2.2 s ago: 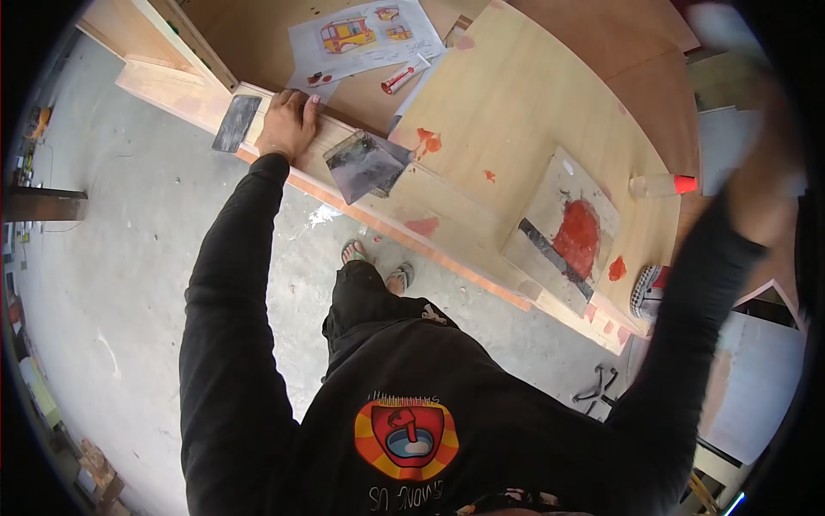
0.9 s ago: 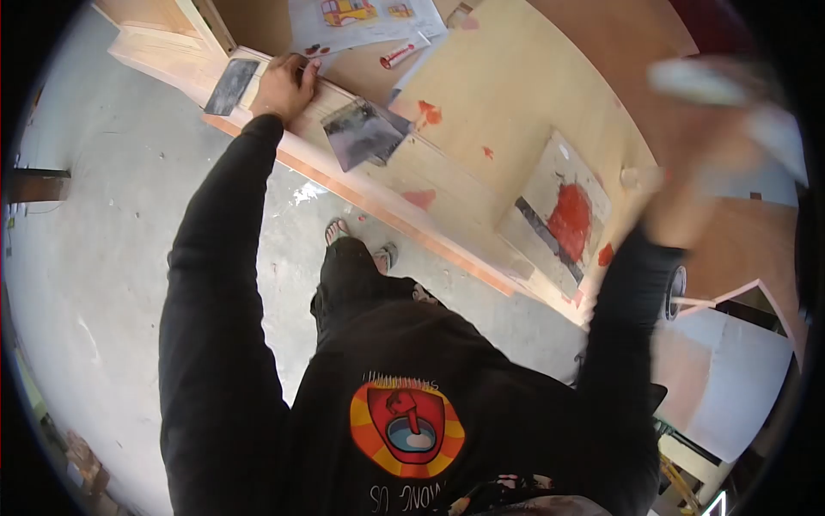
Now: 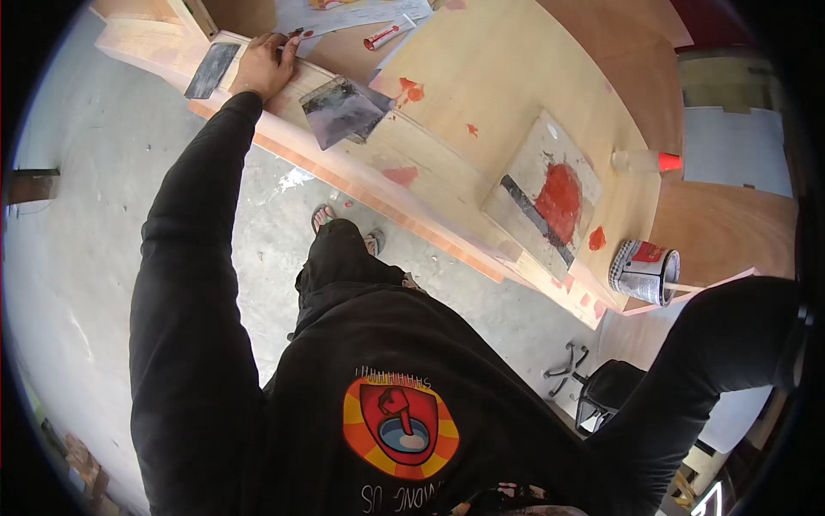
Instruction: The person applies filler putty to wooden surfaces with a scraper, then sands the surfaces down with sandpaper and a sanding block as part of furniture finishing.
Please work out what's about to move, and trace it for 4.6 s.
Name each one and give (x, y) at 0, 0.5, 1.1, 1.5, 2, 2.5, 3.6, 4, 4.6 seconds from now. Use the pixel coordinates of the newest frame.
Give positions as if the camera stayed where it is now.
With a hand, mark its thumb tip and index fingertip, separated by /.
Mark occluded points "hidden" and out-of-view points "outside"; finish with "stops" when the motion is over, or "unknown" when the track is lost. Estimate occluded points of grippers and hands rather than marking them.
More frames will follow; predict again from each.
white and red hardener tube: (684, 94) (656, 113) (600, 107) (787, 285) (787, 171) hidden (482, 162) hidden hidden

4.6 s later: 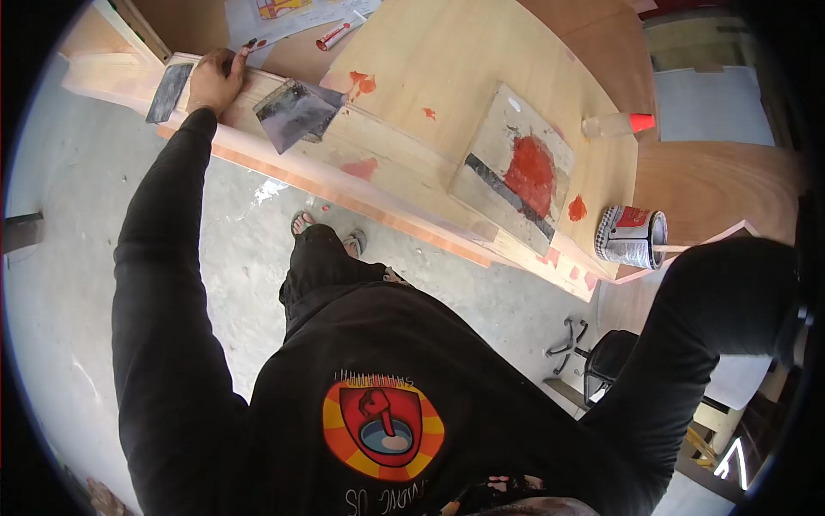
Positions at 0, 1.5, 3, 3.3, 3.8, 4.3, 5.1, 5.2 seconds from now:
white and red hardener tube: hidden (552, 188) (574, 172) (584, 166) (573, 152) (576, 155) (597, 178) (600, 179)
small white tube cap: hidden (531, 199) (551, 166) (516, 148) (453, 145) (440, 152) (564, 164) (571, 169)
left hand: (244, 49)/(231, 58) (501, 199)/(512, 171) (532, 163)/(531, 160) (489, 135)/(499, 145) (427, 140)/(438, 144) (415, 145)/(427, 150) (540, 172)/(545, 157) (548, 176)/(552, 161)

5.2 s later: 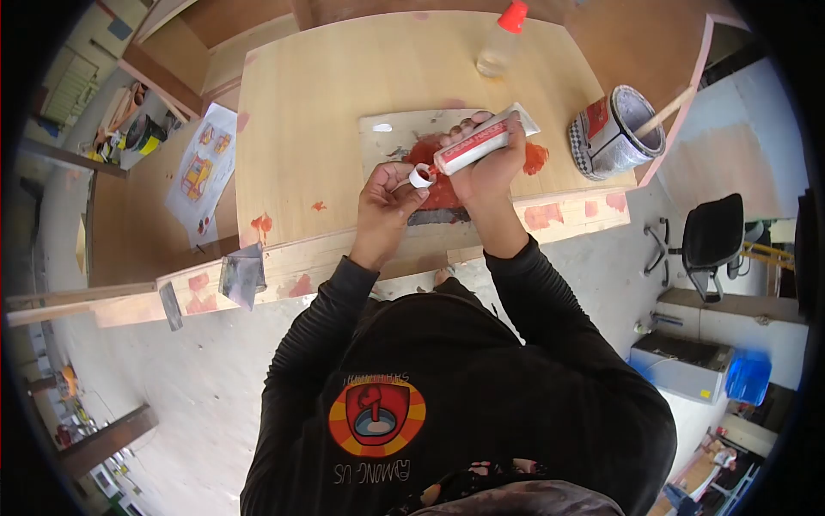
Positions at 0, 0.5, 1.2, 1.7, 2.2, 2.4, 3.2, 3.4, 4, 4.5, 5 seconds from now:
white and red hardener tube: (482, 141) (455, 141) (454, 146) (461, 157) (486, 119) (536, 95) (544, 104) stops
small white tube cap: (421, 175) (407, 171) (414, 185) (419, 191) (468, 164) (527, 124) (547, 127) stops
mixing board with red putty: (419, 161) (419, 161) (419, 161) (419, 161) (419, 161) (419, 161) (414, 143) (399, 94) (395, 85) stops
light grey putty scraper: (241, 276) (241, 276) (241, 276) (241, 276) (241, 276) (241, 276) (241, 276) (241, 276) (241, 276) (234, 286) (277, 306)
dark grey putty scraper: hidden hidden hidden hidden hidden hidden hidden hidden (244, 263) (259, 272) (275, 283)
left hand: (424, 189)/(418, 171) (413, 186)/(403, 164) (414, 196)/(408, 176) (414, 200)/(410, 178) (411, 197)/(407, 182) (389, 215)/(364, 192) (384, 205)/(346, 168) (354, 149)/(325, 128) (210, 300)/(201, 300) (232, 294)/(214, 285) (266, 309)/(267, 295)
right hand: (515, 118)/(482, 121) (461, 138)/(455, 125) (439, 170)/(445, 142) (443, 179)/(439, 148) (481, 130)/(487, 112) (524, 94)/(540, 96) (489, 181)/(490, 153) (479, 126)/(483, 107) (263, 271)/(257, 254) (235, 273)/(224, 259) (293, 294)/(291, 289)

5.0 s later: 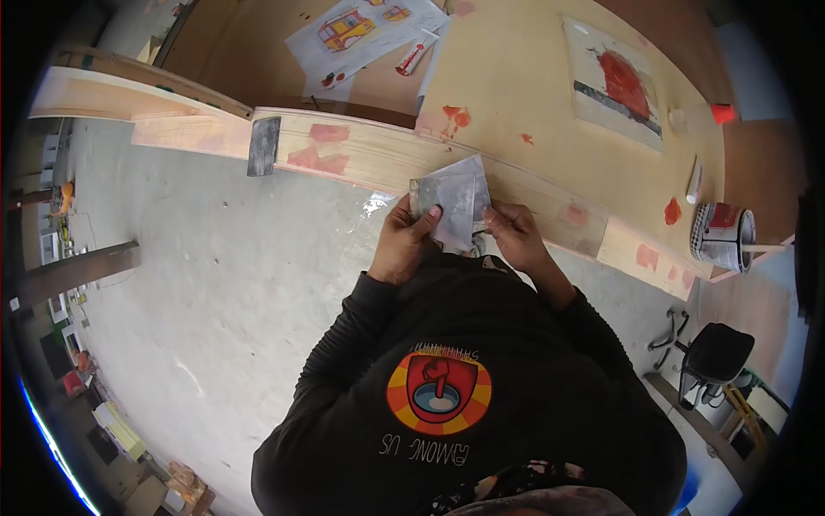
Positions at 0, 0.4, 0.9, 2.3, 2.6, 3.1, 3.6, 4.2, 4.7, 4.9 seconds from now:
light grey putty scraper: (442, 209) (448, 212) (388, 215) (283, 207) (265, 214) (252, 202) (217, 200) (220, 164) (225, 243) (223, 247)
dark grey putty scraper: (472, 187) (574, 205) (610, 207) (426, 138) (491, 139) (380, 129) (390, 153) (370, 123) (285, 128) (268, 164)
black sanding block: (263, 146) (263, 146) (263, 146) (263, 146) (263, 146) (263, 146) (197, 168) (199, 141) stops
left hand: (435, 207)/(439, 193) (443, 220)/(445, 209) (376, 218)/(377, 203) (255, 209)/(268, 197) (239, 219)/(250, 203) (229, 205)/(239, 193) (198, 207)/(204, 194) (200, 164)/(210, 152) (204, 243)/(212, 228) (199, 249)/(206, 232)
right hand: (486, 209)/(477, 201) (597, 207)/(594, 198) (619, 213)/(623, 198) (422, 141)/(440, 120) (481, 130)/(501, 118) (374, 132)/(386, 107) (392, 142)/(404, 121) (360, 122)/(387, 97) (278, 132)/(288, 108) (277, 175)/(278, 155)

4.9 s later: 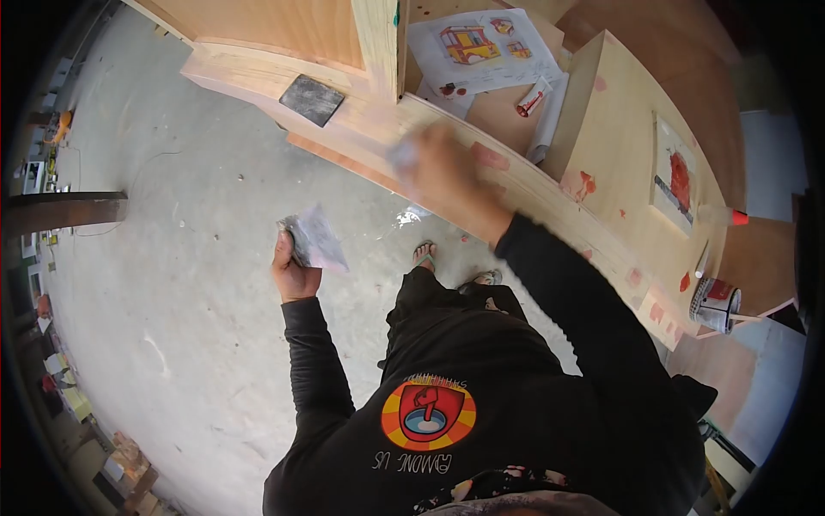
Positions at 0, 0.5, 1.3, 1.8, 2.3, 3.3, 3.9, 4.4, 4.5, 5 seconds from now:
light grey putty scraper: (313, 240) (377, 191) (603, 338) (598, 369) (631, 336) (648, 351) (673, 353) (667, 323) (667, 322) (666, 313)
dark grey putty scraper: (406, 161) (562, 256) (571, 367) (554, 398) (576, 370) (655, 370) (658, 355) (660, 346) (650, 337) (661, 343)
left hand: (280, 235)/(292, 215) (337, 182)/(359, 163) (603, 333)/(610, 316) (605, 367)/(612, 352) (635, 335)/(637, 324) (653, 348)/(652, 341) (678, 354)/(676, 342) (673, 323)/(672, 305) (673, 321)/(671, 307) (673, 311)/(667, 299)
right hand: (413, 176)/(420, 155) (557, 268)/(561, 272) (570, 375)/(577, 363) (560, 399)/(562, 390) (583, 379)/(583, 367) (650, 377)/(659, 367) (627, 384)/(633, 373) (652, 349)/(662, 341) (642, 345)/(654, 334) (655, 348)/(661, 342)

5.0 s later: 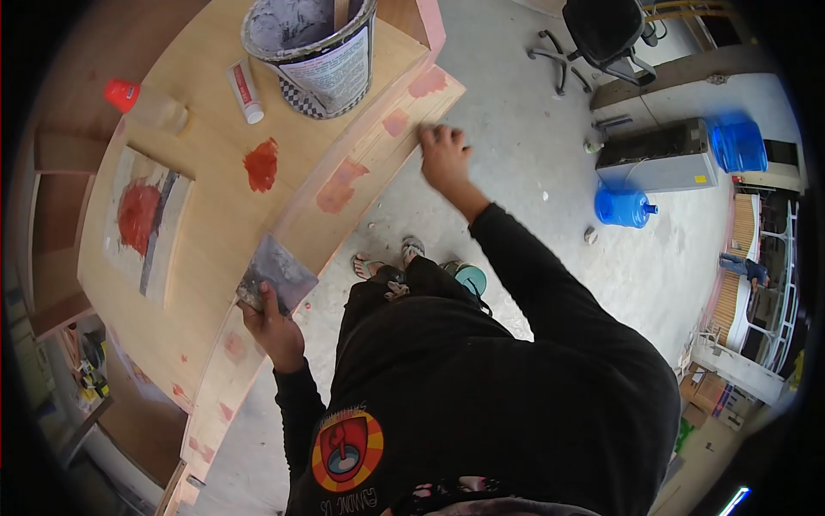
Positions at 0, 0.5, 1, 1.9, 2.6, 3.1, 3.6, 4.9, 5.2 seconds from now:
light grey putty scraper: (276, 276) (283, 264) (331, 219) (384, 170) (320, 227) (222, 234) (227, 203) (229, 207) (226, 212)
dark grey putty scraper: (427, 133) (417, 148) (455, 124) (455, 122) (272, 204) (192, 204) (186, 207) (192, 234) (186, 238)
wooden stirring stick: (342, 13) (342, 13) (342, 13) (342, 13) (342, 13) outside outside outside outside
left hand: (259, 286)/(256, 272) (266, 271)/(262, 259) (316, 226)/(310, 218) (368, 179)/(359, 170) (286, 245)/(290, 214) (210, 254)/(216, 238) (205, 238)/(207, 213) (216, 235)/(213, 222) (211, 240)/(209, 228)
right hand: (431, 148)/(426, 131) (425, 162)/(411, 138) (467, 137)/(448, 113) (460, 140)/(438, 125) (308, 162)/(281, 190) outside outside outside outside

